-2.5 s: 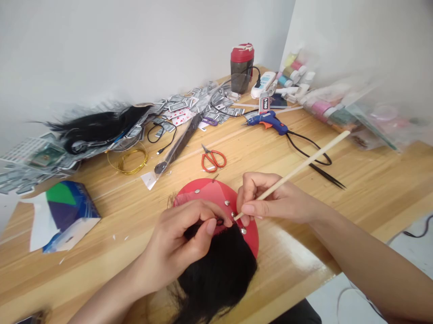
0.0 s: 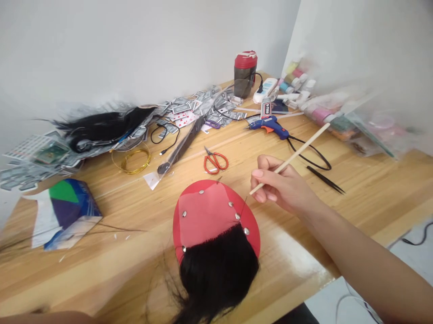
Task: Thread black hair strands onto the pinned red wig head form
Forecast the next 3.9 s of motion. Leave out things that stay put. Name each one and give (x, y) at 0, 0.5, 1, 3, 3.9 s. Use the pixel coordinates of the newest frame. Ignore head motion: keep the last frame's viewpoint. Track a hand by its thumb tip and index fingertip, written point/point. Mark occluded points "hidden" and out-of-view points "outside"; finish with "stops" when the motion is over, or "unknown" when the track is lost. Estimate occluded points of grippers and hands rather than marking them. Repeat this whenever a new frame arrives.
long wooden hook needle: (290, 159) (371, 163) (301, 245) (385, 198) (330, 209)
right hand: (249, 171)/(268, 180) (309, 117)/(308, 126) (236, 253)/(260, 217) (327, 168)/(290, 163) (247, 218)/(258, 216)

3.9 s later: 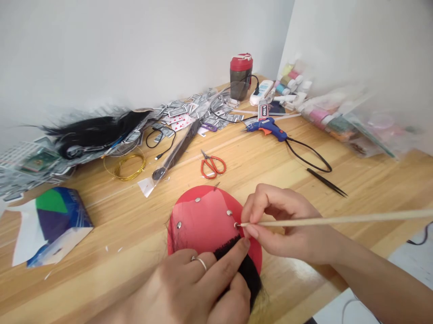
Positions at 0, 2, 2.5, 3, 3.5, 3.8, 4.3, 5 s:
long wooden hook needle: (338, 220) (335, 231) (336, 200) (301, 173) (293, 174) (291, 174) (283, 174) (278, 177)
left hand: (231, 276)/(232, 287) (226, 272)/(234, 285) (228, 274)/(234, 284) (226, 265)/(234, 283) (226, 223)/(228, 236) (224, 226)/(221, 233) (219, 235)/(219, 240) (223, 276)/(223, 291)
right hand: (247, 229)/(258, 227) (245, 237)/(259, 235) (241, 234)/(253, 227) (237, 222)/(251, 224) (238, 218)/(254, 219) (239, 219)/(250, 216) (240, 213)/(244, 213) (239, 212)/(243, 213)

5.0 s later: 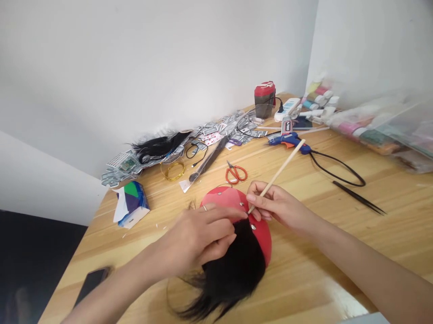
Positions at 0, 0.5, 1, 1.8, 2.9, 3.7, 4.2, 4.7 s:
long wooden hook needle: (277, 176) (294, 180) (315, 195) (328, 191) hidden (228, 323) (228, 302) outside
small bunch of black hair strands: hidden hidden hidden (164, 187) hidden hidden (192, 211) (215, 231)
left hand: (231, 233)/(230, 246) (229, 231)/(243, 235) (226, 227)/(240, 233) (158, 184)/(157, 199) (238, 247)/(241, 253) unknown
right hand: (244, 196)/(252, 204) (246, 202)/(256, 212) (254, 206)/(259, 215) (260, 189)/(267, 198) unknown

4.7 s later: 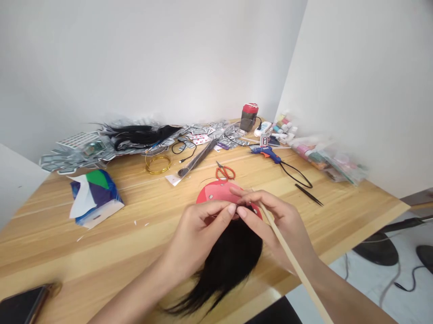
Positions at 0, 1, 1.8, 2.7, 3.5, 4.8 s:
long wooden hook needle: (296, 265) (266, 264) (338, 203) (300, 197) (299, 201) (294, 177)
left hand: (237, 208)/(248, 217) (234, 207)/(241, 196) (228, 204)/(243, 210) (243, 228)/(254, 236) unknown
right hand: (238, 207)/(238, 207) (230, 209)/(226, 216) (274, 171)/(257, 170) (257, 198)/(267, 201) (256, 202)/(265, 205) (258, 187)/(261, 195)

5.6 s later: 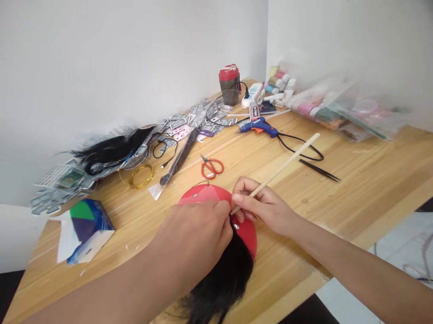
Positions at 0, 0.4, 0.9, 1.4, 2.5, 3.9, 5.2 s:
long wooden hook needle: (275, 174) (275, 171) (267, 173) (271, 174) (290, 179) (267, 177) (287, 184)
left hand: (219, 215)/(218, 230) (212, 219)/(220, 237) (207, 226)/(207, 242) (211, 230)/(218, 246) (211, 230)/(217, 246) (211, 217)/(214, 232) (207, 209)/(219, 220)
right hand: (230, 194)/(236, 203) (229, 192)/(236, 203) (230, 192)/(238, 202) (232, 195)/(241, 204) (236, 204)/(243, 213) (233, 198)/(242, 203) (232, 206)/(234, 216)

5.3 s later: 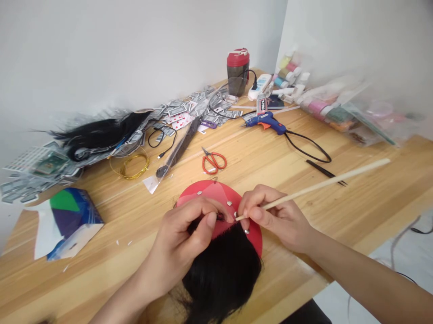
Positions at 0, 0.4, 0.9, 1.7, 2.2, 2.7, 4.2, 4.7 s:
long wooden hook needle: (313, 189) (295, 179) (299, 176) (290, 173) (292, 173) (383, 202) (364, 284) (231, 305)
small bunch of black hair strands: (219, 217) (222, 221) (226, 225) (203, 238) (178, 231) (155, 223) (260, 307) hidden
left hand: (217, 211)/(229, 223) (221, 216)/(231, 230) (224, 221)/(232, 236) (196, 236)/(206, 247) unknown
right hand: (250, 209)/(248, 218) (248, 204)/(252, 215) (246, 204)/(258, 217) (248, 189)/(260, 206) (251, 182)/(263, 199) (309, 141)/(316, 137) (292, 228)/(317, 236) (222, 321)/(215, 310)

